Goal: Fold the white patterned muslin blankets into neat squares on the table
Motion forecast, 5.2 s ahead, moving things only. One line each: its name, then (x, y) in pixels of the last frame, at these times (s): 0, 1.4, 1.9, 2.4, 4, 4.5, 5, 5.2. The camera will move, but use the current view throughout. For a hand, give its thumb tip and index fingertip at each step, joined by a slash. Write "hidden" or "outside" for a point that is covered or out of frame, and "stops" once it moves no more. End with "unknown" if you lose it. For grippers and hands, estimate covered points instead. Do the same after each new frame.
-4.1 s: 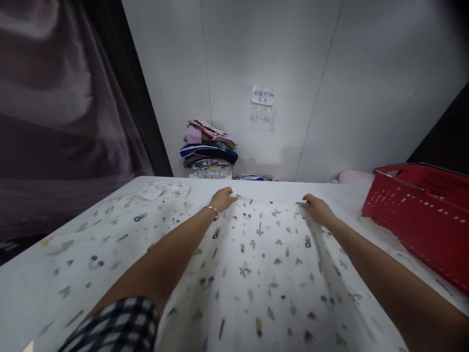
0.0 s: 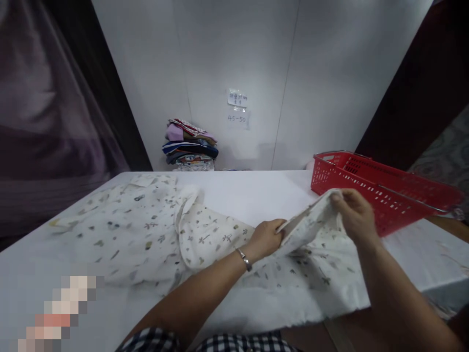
large white patterned muslin blanket: (224, 240) (243, 251) (255, 234) (246, 263) (268, 281) (262, 275) (257, 281) (251, 296)
left hand: (283, 231)/(290, 230) (216, 230)/(215, 230) (219, 196)/(218, 197) (267, 224)/(267, 223) (198, 288)/(199, 286) (185, 257)/(184, 255) (156, 278)/(157, 269) (147, 281)/(153, 257)

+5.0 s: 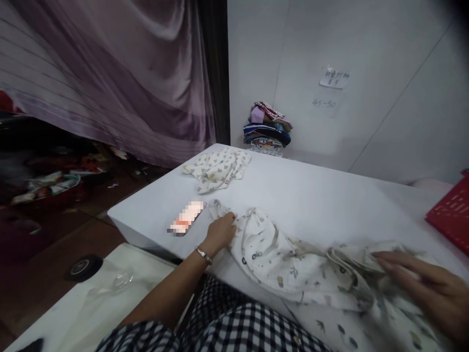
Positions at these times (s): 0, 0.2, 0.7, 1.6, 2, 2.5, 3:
large white patterned muslin blanket: (319, 279) (320, 290) (323, 274) (295, 257) (299, 261) (295, 266) (296, 264)
left hand: (234, 225)/(234, 219) (230, 224)/(235, 210) (252, 215)/(252, 215) (247, 214)/(251, 198) (249, 240)/(252, 239) (285, 217)/(284, 212) (285, 213)/(287, 216)
right hand: (365, 267)/(354, 262) (291, 259)/(286, 265) (258, 234)/(264, 242) (294, 209)/(295, 212) (298, 213)/(297, 213) (288, 228)/(287, 231) (289, 226)/(286, 228)

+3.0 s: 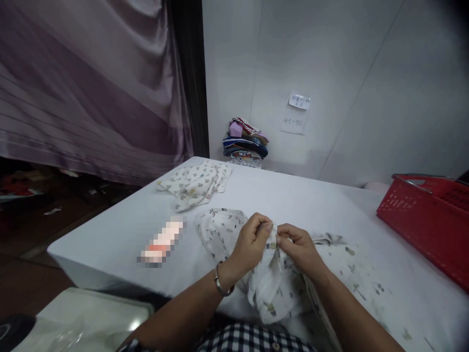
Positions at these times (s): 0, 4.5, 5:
large white patterned muslin blanket: (286, 274) (285, 248) (294, 247)
left hand: (271, 225)/(273, 227) (309, 233)/(305, 229) (306, 216)/(298, 218)
right hand: (275, 237)/(272, 239) outside unknown

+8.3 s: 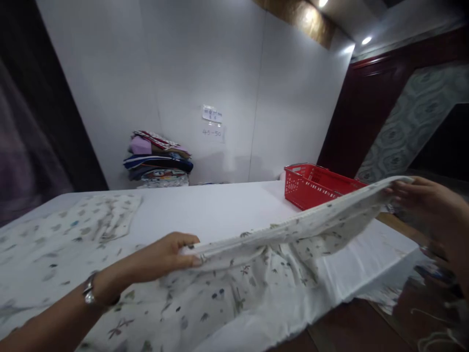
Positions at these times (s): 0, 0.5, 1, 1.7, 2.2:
large white patterned muslin blanket: (224, 279) (213, 245) (172, 165) (218, 241) (217, 246)
left hand: (200, 258)/(197, 260) (181, 190)/(173, 198) (140, 119)/(136, 119) (211, 291)/(208, 299) (218, 300)/(216, 303)
right hand: (388, 185)/(395, 184) (311, 167)/(318, 169) (330, 126)/(327, 131) (334, 232)/(330, 233) (312, 237)/(305, 232)

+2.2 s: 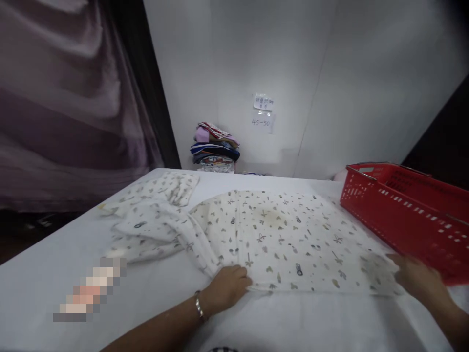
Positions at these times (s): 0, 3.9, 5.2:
large white patterned muslin blanket: (253, 235) (202, 235) (197, 280)
smartphone with lit screen: hidden (26, 290) outside
left hand: (247, 286)/(245, 288) (60, 281)/(33, 272) outside
right hand: (378, 265)/(367, 254) (214, 209)/(210, 213) (183, 211)/(196, 213)

